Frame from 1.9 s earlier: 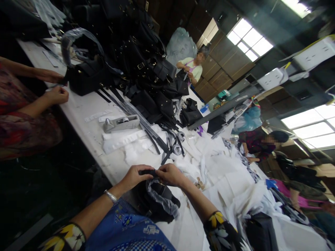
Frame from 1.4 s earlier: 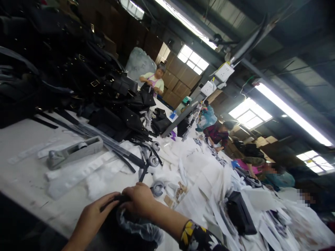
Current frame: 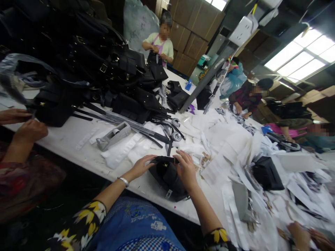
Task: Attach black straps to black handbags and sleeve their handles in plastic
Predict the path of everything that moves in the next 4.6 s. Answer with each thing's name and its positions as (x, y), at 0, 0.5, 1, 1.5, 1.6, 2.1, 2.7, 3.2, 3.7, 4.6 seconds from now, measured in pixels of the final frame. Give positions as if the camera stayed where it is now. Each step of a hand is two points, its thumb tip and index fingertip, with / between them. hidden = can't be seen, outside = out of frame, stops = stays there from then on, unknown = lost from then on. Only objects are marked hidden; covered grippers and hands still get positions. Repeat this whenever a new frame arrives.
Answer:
small black handbag with plastic-wrapped strap: (169, 179) (173, 176) (168, 178) (171, 181) (172, 181) (176, 184) (180, 186) (179, 194) (186, 201) (178, 196)
left hand: (154, 164)/(157, 157) (157, 160)/(158, 158) (159, 165)/(161, 164) (163, 169)/(164, 169) (163, 170)/(164, 170) (163, 176)/(162, 175) (162, 175)/(164, 173) (187, 177)/(179, 181) (184, 189)/(185, 187) (179, 187)/(177, 186)
right hand: (179, 163)/(174, 157) (158, 162)/(163, 158) (164, 170)/(161, 165) (166, 172)/(165, 174) (166, 173)/(165, 174) (166, 177)/(164, 180) (164, 180)/(164, 177) (183, 181)/(177, 178) (193, 183)/(187, 181) (199, 186)/(192, 184)

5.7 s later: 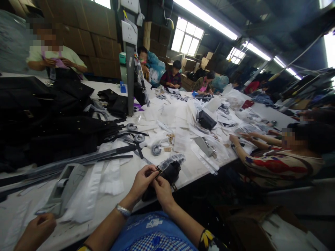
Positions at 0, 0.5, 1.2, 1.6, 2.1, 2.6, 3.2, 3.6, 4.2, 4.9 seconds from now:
small black handbag with plastic-wrapped strap: (165, 176) (165, 179) (172, 178) (170, 177) (167, 178) (168, 176) (162, 175) (182, 160) (187, 156) (189, 157)
short clear plastic sleeve: hidden hidden hidden hidden hidden hidden hidden hidden (153, 152) (161, 157)
left hand: (158, 171)/(155, 172) (169, 161)/(167, 168) (171, 164)/(169, 163) (167, 163)/(166, 163) (158, 171)/(158, 166) (151, 181)/(151, 175) (147, 180)/(144, 178) (165, 148)/(162, 150) (158, 153)/(158, 153) (162, 154)/(158, 154)
right hand: (152, 177)/(148, 175) (159, 173)/(152, 177) (164, 169)/(156, 177) (154, 176)/(151, 176) (147, 185)/(154, 168) (153, 184)/(151, 176) (178, 163)/(176, 159) (201, 161)/(197, 156) (201, 173)/(201, 167) (207, 175)/(207, 181)

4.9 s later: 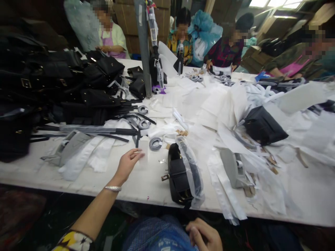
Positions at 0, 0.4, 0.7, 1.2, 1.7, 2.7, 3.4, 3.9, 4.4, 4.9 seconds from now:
small black handbag with plastic-wrapped strap: (182, 174) (180, 171) (177, 175) (172, 184) (174, 176) (176, 173) (172, 173) (170, 174) (171, 178) (176, 175)
short clear plastic sleeve: (141, 155) (149, 207) (155, 224) (145, 236) (138, 249) (168, 227) (166, 210) (169, 212) (166, 224) (169, 214)
left hand: (142, 153)/(141, 150) (150, 198)/(152, 199) (162, 224)/(163, 220) (146, 235)/(151, 228) (142, 244)/(145, 238) (173, 212)/(176, 209) (169, 212)/(170, 205) (167, 219)/(172, 212) (161, 239)/(166, 229) (174, 223)/(170, 213)
right hand: (193, 226)/(189, 235) (191, 212)/(193, 203) (181, 212)/(184, 209) (166, 232)/(165, 225) (166, 219)/(164, 211) (181, 214)/(178, 209) (172, 205)/(173, 209) (172, 204)/(172, 208) (173, 207)/(172, 214) (208, 194)/(203, 193)

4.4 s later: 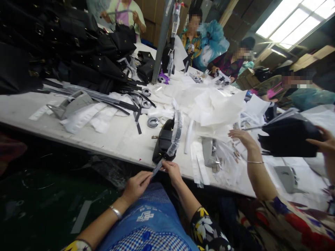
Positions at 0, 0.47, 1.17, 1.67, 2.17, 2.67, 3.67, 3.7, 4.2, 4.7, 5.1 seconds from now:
short clear plastic sleeve: (157, 169) (159, 166) (159, 166) (159, 166) (157, 167) (158, 168) (161, 171) (161, 171) (160, 170) (161, 168) (193, 135)
piece of clear tape: hidden hidden (220, 155) (215, 168) (160, 164) (160, 166) (162, 167) (162, 167) hidden hidden hidden
left hand: (152, 176)/(156, 172) (162, 169)/(159, 168) (163, 168)/(159, 168) (163, 168)/(160, 168) (162, 169)/(161, 166) (162, 168)/(162, 169) (163, 169)/(161, 176) (163, 169)/(161, 176) (162, 169)/(162, 174) (162, 164)/(162, 168) (141, 147)/(140, 144)
right hand: (163, 160)/(161, 166) (189, 157)/(186, 158) (224, 158)/(221, 160) (211, 164)/(212, 169) (160, 161)/(160, 169) (160, 163)/(163, 171) (158, 165)/(157, 167) (158, 166)/(157, 166) (160, 168)/(159, 168) (186, 112)/(179, 121) (185, 109)/(187, 119)

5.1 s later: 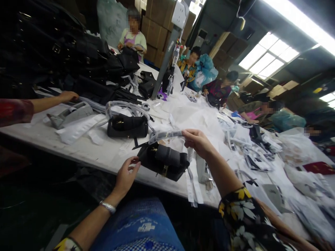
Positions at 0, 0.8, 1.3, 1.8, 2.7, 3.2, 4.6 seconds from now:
small black handbag with plastic-wrapped strap: (163, 160) (159, 156) stops
short clear plastic sleeve: hidden hidden hidden (130, 147) (133, 172) (115, 191) (109, 200)
left hand: (138, 163)/(137, 159) (145, 171)/(144, 173) (143, 172)/(137, 177) (133, 150)/(131, 150) (137, 168)/(139, 171) (122, 186)/(120, 191) (118, 193)/(117, 199)
right hand: (183, 131)/(184, 140) (171, 155)/(170, 161) (144, 167)/(141, 173) (144, 169)/(140, 174) (142, 171)/(140, 174) (143, 171)/(142, 172) (143, 169)/(142, 170)

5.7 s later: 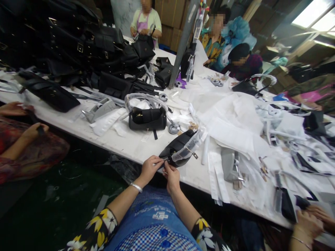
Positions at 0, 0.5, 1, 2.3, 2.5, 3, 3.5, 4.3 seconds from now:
short clear plastic sleeve: (160, 163) (163, 166) (162, 170) (162, 167) (161, 167) (162, 168) (159, 171) (162, 172)
piece of clear tape: hidden hidden hidden hidden (243, 173) (220, 176) (163, 168) (166, 169)
left hand: (163, 162)/(165, 161) (162, 167)/(166, 165) (161, 173)/(166, 170) (165, 171)/(159, 168) (164, 171)/(159, 168) (165, 171)/(161, 168) (164, 172)/(162, 169) (164, 173)/(163, 176)

